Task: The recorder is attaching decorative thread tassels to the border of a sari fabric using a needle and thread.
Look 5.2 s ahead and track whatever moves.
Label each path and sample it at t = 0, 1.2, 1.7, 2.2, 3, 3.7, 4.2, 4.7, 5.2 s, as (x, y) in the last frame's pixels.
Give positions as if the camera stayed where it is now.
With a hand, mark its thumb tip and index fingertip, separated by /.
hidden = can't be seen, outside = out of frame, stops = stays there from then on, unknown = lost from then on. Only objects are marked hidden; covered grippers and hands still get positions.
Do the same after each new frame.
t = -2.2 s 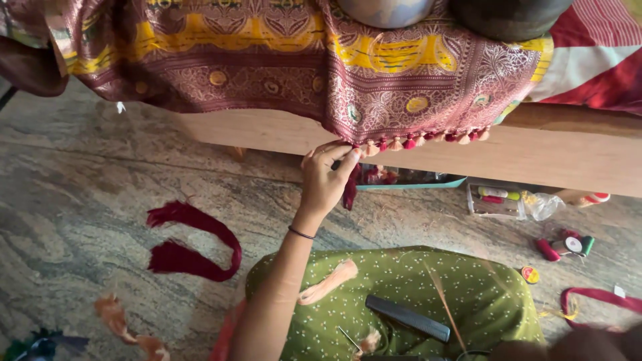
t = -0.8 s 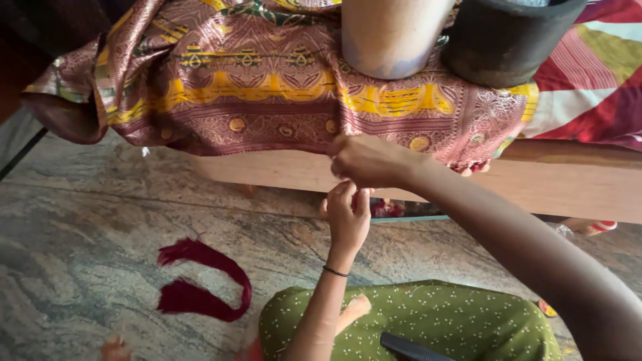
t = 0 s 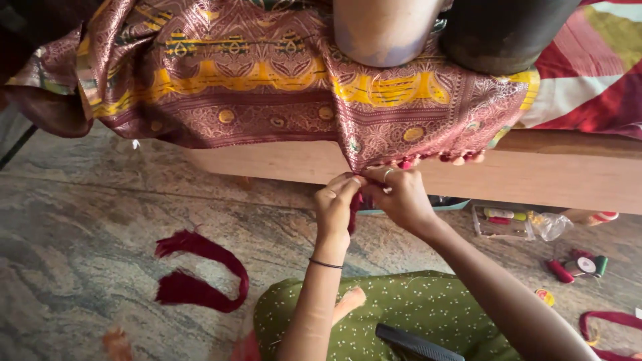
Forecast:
maroon tassel thread bundle: (354, 209) hidden (367, 219) hidden hidden (360, 208) (363, 205) (371, 217) (365, 216)
pink and yellow brocade sari: (301, 85) (317, 87) (316, 90) (313, 83) stops
left hand: (357, 182)/(365, 184) (364, 180)/(368, 178) (361, 178)/(365, 177) (361, 181)/(361, 177) (366, 176)/(362, 175) (363, 175)/(360, 167) (369, 178)/(364, 177) (376, 189)/(371, 177) (368, 179)/(371, 176)
right hand: (368, 184)/(365, 171) (370, 174)/(364, 167) (391, 180)/(379, 172) (348, 164)/(353, 160) (380, 178)/(373, 170) (386, 162)/(384, 162) (381, 168)/(379, 171) (378, 174)/(375, 175) (377, 187)/(380, 183)

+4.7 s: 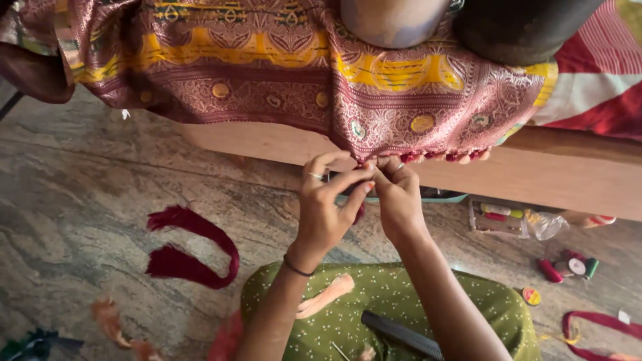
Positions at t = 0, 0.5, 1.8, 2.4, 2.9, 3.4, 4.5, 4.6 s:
maroon tassel thread bundle: (359, 209) (354, 207) (361, 201) (370, 195) (370, 188) (370, 195) (375, 197) (377, 199)
pink and yellow brocade sari: (306, 68) (303, 65) (313, 65) (320, 64) (319, 67) (322, 68) (327, 61) (329, 62)
left hand: (366, 180)/(362, 167) (359, 169)/(362, 166) (370, 168)/(369, 165) (368, 148)/(364, 146) (365, 149)/(363, 151) (364, 151)/(361, 153) (377, 154)/(379, 143) (384, 160)/(379, 140)
right hand: (370, 165)/(367, 165) (368, 178)/(371, 174) (376, 176)/(377, 180) (381, 151)/(379, 142) (378, 157)/(379, 152) (394, 161)/(396, 158) (396, 191)/(397, 189) (395, 227)/(398, 226)

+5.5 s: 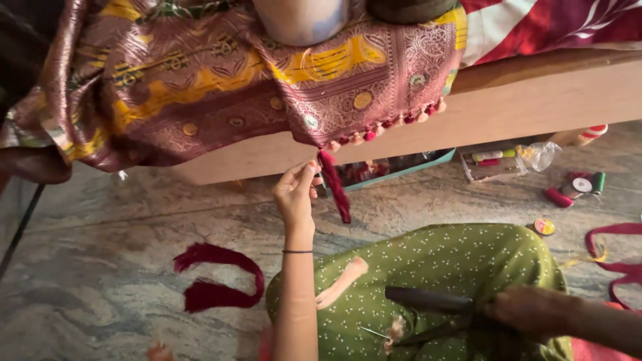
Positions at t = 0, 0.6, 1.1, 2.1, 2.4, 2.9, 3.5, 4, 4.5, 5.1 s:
maroon tassel thread bundle: (335, 188) (335, 188) (335, 188) (335, 174) (335, 191) (326, 198) (329, 200) (331, 201) (331, 201) (338, 200)
large black-handled scissors: (456, 326) (411, 233) (403, 220) (435, 193) (436, 193) (417, 171) (400, 167) (405, 168) (405, 167) (471, 305)
left hand: (310, 166)/(313, 163) (306, 169)/(309, 171) (311, 168)/(311, 173) (321, 145)/(331, 157) (326, 154)/(334, 163) (322, 167)/(334, 169) (324, 170)/(333, 171) (325, 171)/(335, 171) (329, 170)/(335, 173) (328, 179)/(337, 178)
right hand: (511, 321)/(506, 317) (423, 260)/(438, 264) (417, 239)/(445, 256) (449, 222)/(467, 227) (446, 221)/(472, 214) (444, 212)/(443, 177) (423, 200)/(427, 171) (426, 206)/(431, 174) (428, 208)/(436, 178) (473, 306)/(481, 289)

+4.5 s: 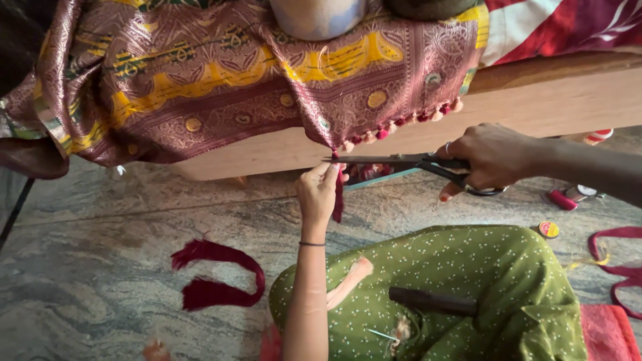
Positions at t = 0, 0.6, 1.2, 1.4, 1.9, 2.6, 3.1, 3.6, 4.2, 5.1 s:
maroon tassel thread bundle: (339, 196) (346, 194) (370, 200) (393, 208) (456, 255) hidden hidden (485, 242) (485, 242) hidden
large black-handled scissors: (416, 160) (479, 301) (434, 346) hidden hidden hidden hidden hidden hidden hidden
pink and yellow brocade sari: (266, 76) (266, 76) (266, 76) (266, 76) (266, 76) (247, 73) (248, 68) (256, 68) (251, 68) (250, 64)
left hand: (335, 163)/(341, 166) (334, 172)/(343, 171) (347, 175)/(358, 172) (338, 180)/(344, 177) (338, 182)/(335, 188) (314, 140)/(328, 141) (323, 142)/(325, 136) (332, 149)/(332, 149) (334, 139)/(346, 136) (346, 140)/(350, 138)
right hand: (440, 204)/(447, 172) (482, 303)/(489, 285) (397, 239)/(396, 223) (443, 241)/(439, 238) (502, 280)/(496, 265) (360, 140)/(352, 138) (356, 132)/(350, 128) (357, 136)/(350, 137) (398, 123)/(390, 126) (377, 132)/(377, 124)

